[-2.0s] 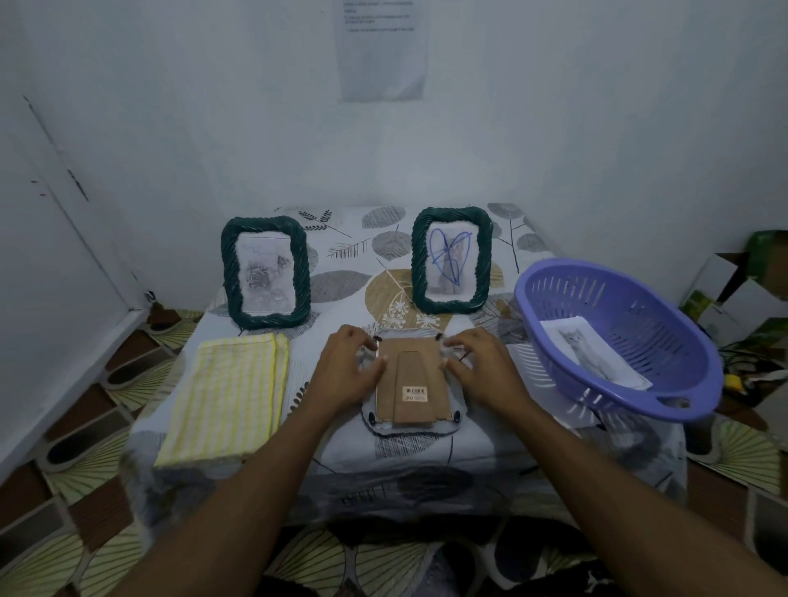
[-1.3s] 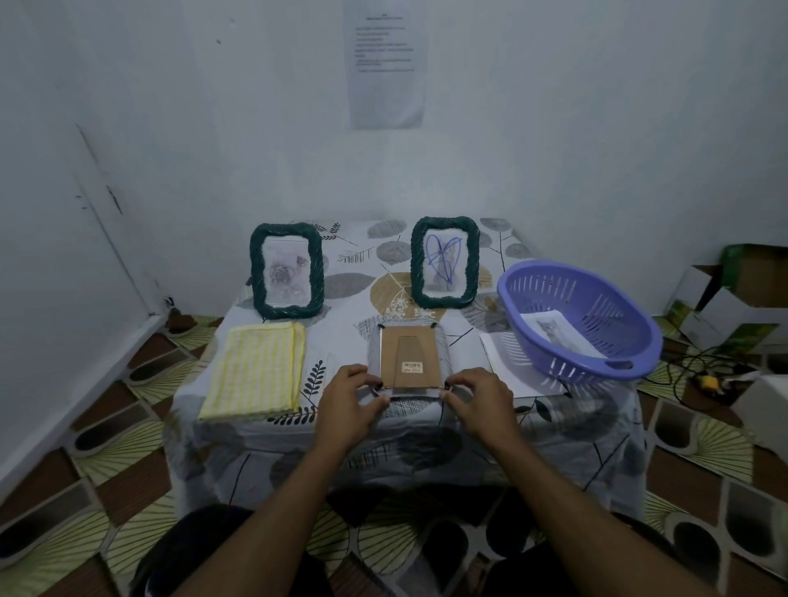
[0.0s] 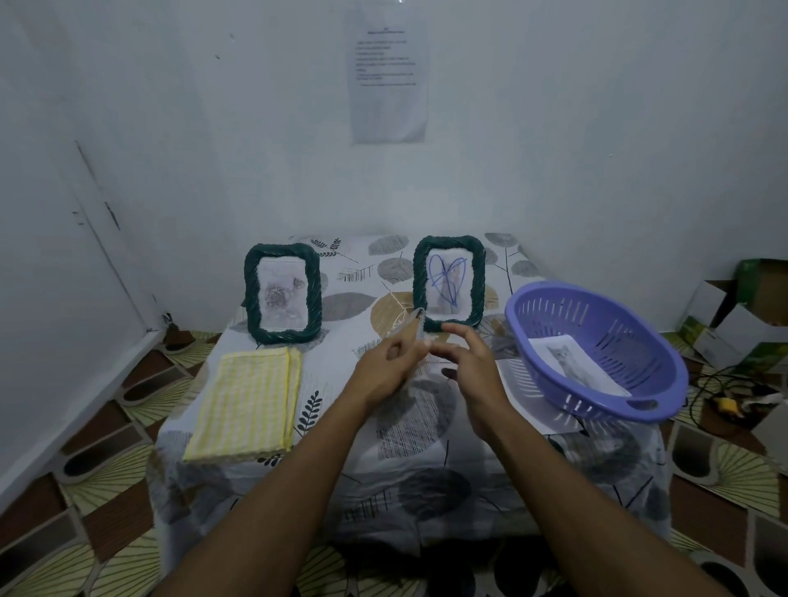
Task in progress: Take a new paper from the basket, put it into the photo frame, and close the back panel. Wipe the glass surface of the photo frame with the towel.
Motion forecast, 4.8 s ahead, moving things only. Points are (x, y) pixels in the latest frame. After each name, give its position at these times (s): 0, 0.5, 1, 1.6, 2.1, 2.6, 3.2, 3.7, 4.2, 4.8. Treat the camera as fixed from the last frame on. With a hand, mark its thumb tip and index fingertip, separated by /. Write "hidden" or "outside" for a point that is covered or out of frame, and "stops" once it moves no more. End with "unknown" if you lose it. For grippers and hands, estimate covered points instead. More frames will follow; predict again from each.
grey photo frame with flower print: (404, 342) (396, 353) (393, 364) (393, 377) (410, 356) (411, 362) (419, 348) (421, 351) (419, 357) (416, 362)
yellow checked towel: (246, 401) (246, 401) (246, 401) (262, 405) (317, 385) (316, 377) (332, 388) (321, 395) (325, 395) (322, 387)
left hand: (428, 341)/(412, 339) (372, 341)/(388, 330) (333, 343)/(336, 352) (279, 339)/(291, 336) (408, 393)/(406, 348) (409, 370)/(400, 327) (415, 405)/(428, 366) (401, 399)/(406, 363) (409, 410)/(417, 375) (393, 375)/(408, 349)
right hand: (437, 345)/(437, 328) (427, 333)/(435, 330) (419, 353)/(427, 338) (415, 356)/(418, 340) (434, 344)/(431, 331) (432, 345)/(426, 332) (454, 333)/(448, 321) (455, 336)/(450, 326) (452, 342)/(447, 331) (447, 343)/(439, 336)

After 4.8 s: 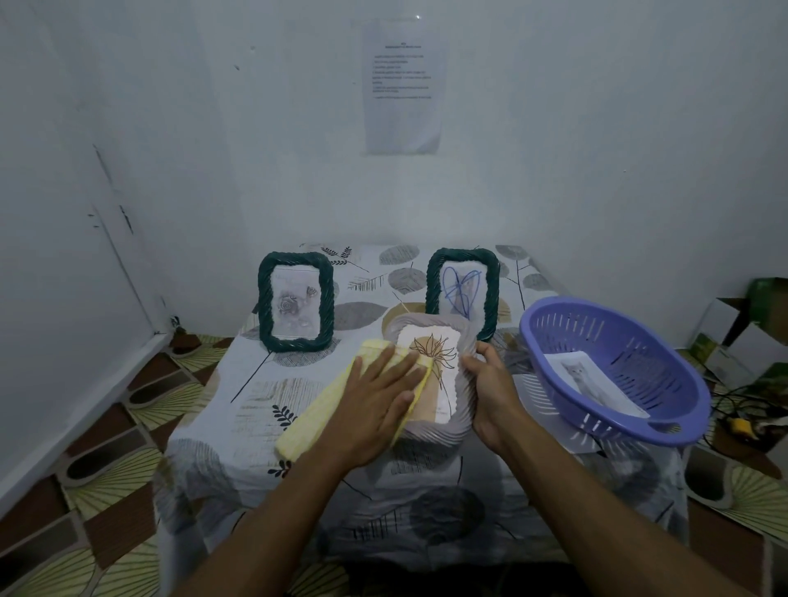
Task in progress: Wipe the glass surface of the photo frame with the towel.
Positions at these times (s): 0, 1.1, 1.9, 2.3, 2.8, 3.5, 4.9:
grey photo frame with flower print: (431, 375) (420, 394) (382, 318) (382, 305) (386, 315) (392, 334) (401, 327)
yellow checked towel: (339, 400) (289, 403) (266, 400) (266, 400) (266, 400) (323, 397) (312, 420)
left hand: (410, 389)/(424, 362) (299, 382)/(276, 366) (342, 300)/(360, 306) (349, 291)/(363, 299) (347, 298)/(364, 311) (353, 343)/(353, 325) (343, 399)/(340, 372)
right hand: (463, 358)/(455, 350) (453, 370)/(447, 358) (412, 294)/(402, 292) (411, 292)/(405, 289) (416, 302)/(408, 300) (423, 321)/(415, 320) (434, 313)/(427, 307)

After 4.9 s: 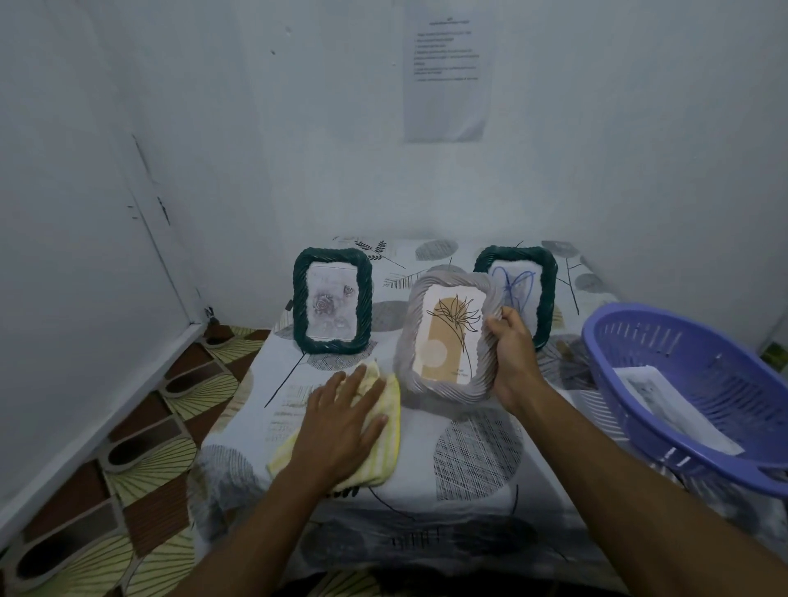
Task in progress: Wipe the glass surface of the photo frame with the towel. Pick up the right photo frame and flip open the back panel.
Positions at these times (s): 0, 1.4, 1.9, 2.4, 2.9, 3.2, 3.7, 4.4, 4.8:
grey photo frame with flower print: (449, 335) (429, 305) stops
yellow checked towel: (351, 433) (299, 417) stops
green photo frame with blue scribble: (518, 294) (518, 294) (518, 294) (511, 301) (534, 309) (500, 357) (465, 363) (493, 375) (475, 378)
white paper with faint sketch: (518, 294) (518, 294) (518, 294) (511, 301) (533, 308) (500, 356) (467, 363) hidden hidden
left hand: (384, 412)/(379, 380) (389, 310)/(402, 298) (411, 344)/(399, 312) (444, 380)/(440, 368) (447, 374)/(452, 359) (450, 354)/(463, 363) (452, 345)/(456, 362) (454, 349)/(491, 345) (476, 388)/(438, 342)
right hand: (485, 319)/(478, 313) (459, 300)/(448, 301) (501, 320)/(496, 317) (535, 330)/(542, 320) (553, 342)/(558, 336) (538, 392)/(535, 376) (500, 335)/(488, 321) (485, 337)/(487, 327) (526, 357)/(509, 352)

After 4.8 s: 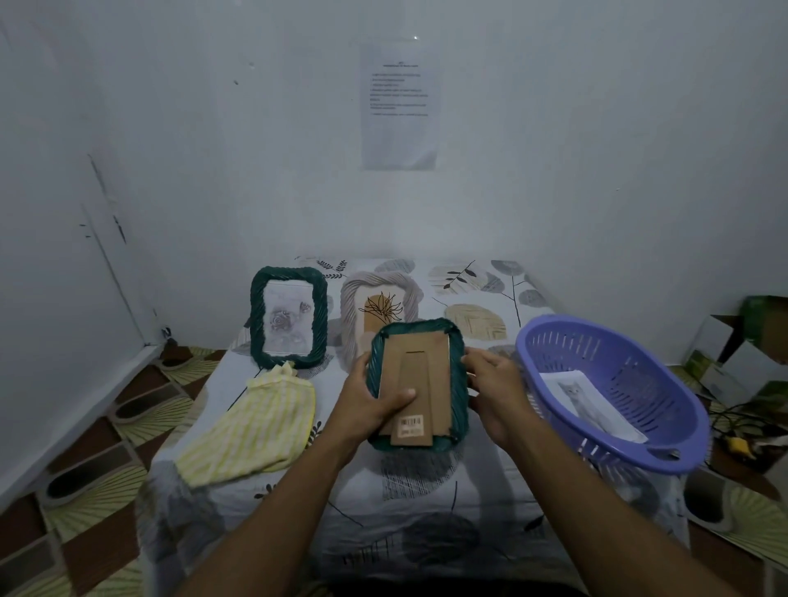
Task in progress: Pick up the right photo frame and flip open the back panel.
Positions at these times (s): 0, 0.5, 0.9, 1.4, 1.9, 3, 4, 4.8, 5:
green photo frame with blue scribble: (417, 384) (414, 418) (427, 440) (415, 444) (418, 439) (419, 425) (419, 425) (444, 427) (446, 427)
brown cardboard back panel: (415, 385) (414, 419) (427, 442) (415, 446) (418, 437) (419, 420) (419, 420) (444, 423) (445, 423)
left hand: (416, 392)/(384, 352) (383, 376)/(382, 361) (390, 385)/(388, 388) (383, 382)/(386, 390) (381, 411)/(380, 400) (393, 447)/(378, 405) (381, 441)/(377, 407) (409, 434)/(400, 411) (422, 425)/(406, 414)
right hand: (462, 364)/(448, 360) (449, 379)/(442, 367) (441, 380)/(438, 377) (452, 371)/(442, 389) (451, 389)/(442, 375) (454, 443)/(455, 416) (457, 445)/(452, 423) (487, 417)/(480, 413) (490, 422)/(481, 415)

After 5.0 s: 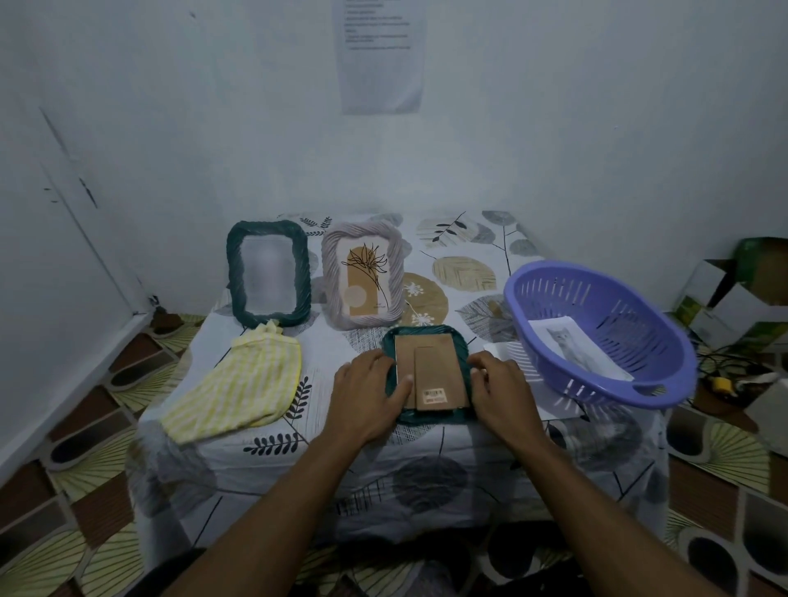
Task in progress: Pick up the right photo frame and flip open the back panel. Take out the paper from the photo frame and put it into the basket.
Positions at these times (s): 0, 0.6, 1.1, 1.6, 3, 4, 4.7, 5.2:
brown cardboard back panel: (431, 372) (427, 358) (421, 347) (410, 365) (322, 378) stops
white paper with faint sketch: hidden hidden (428, 383) (428, 383) (428, 383) (431, 362) (484, 338) (539, 379)
left hand: (408, 374)/(393, 366) (419, 356)/(416, 365) (415, 349)/(410, 352) (378, 361)/(380, 345) (391, 361)/(381, 362) (413, 371)/(402, 374) (448, 345)/(447, 334) (502, 357)/(509, 353)
right hand: (477, 369)/(469, 363) (458, 362)/(450, 356) (450, 354)/(442, 346) (444, 347)/(433, 337) (449, 358)/(441, 351) (452, 368)/(449, 360) (530, 346)/(535, 336) (534, 343)/(546, 357)

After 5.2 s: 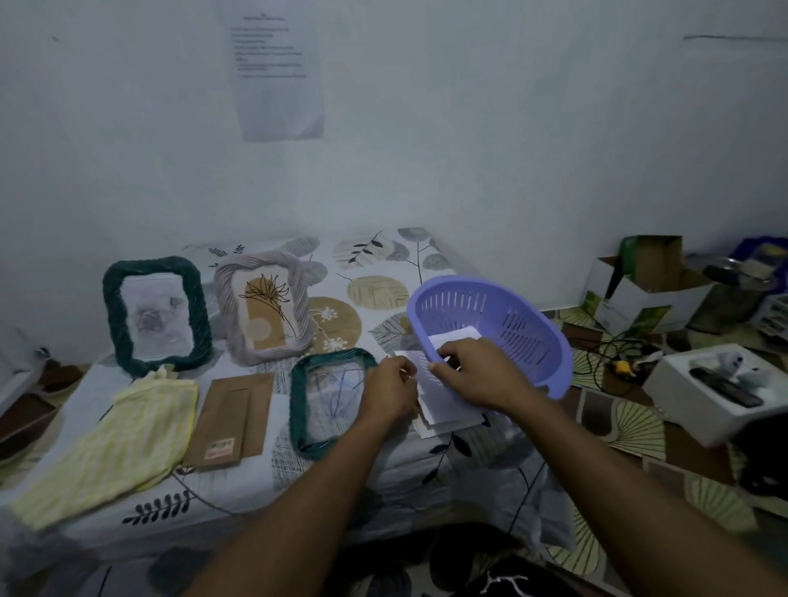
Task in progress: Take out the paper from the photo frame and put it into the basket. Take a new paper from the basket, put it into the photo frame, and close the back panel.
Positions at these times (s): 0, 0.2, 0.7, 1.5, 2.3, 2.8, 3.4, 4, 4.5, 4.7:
white paper with faint sketch: (433, 394) (430, 396) (436, 411) (436, 411) hidden hidden hidden hidden hidden hidden
white paper with cat picture: (456, 340) (456, 340) (449, 343) (460, 334) (330, 391) (332, 395) (322, 397) stops
left hand: (406, 375)/(413, 370) (396, 361)/(405, 362) (429, 338)/(412, 317) (414, 318)/(409, 312) (318, 382)/(311, 365) (317, 385)/(304, 382) (317, 389)/(304, 372) (315, 389)/(304, 375) (316, 390)/(303, 373) (316, 386)/(301, 369)
right hand: (428, 359)/(443, 370) (425, 361)/(440, 372) (449, 368)/(471, 362) (468, 315)/(469, 314) (350, 381)/(352, 361) (352, 384)/(357, 367) (346, 392)/(346, 377) stops

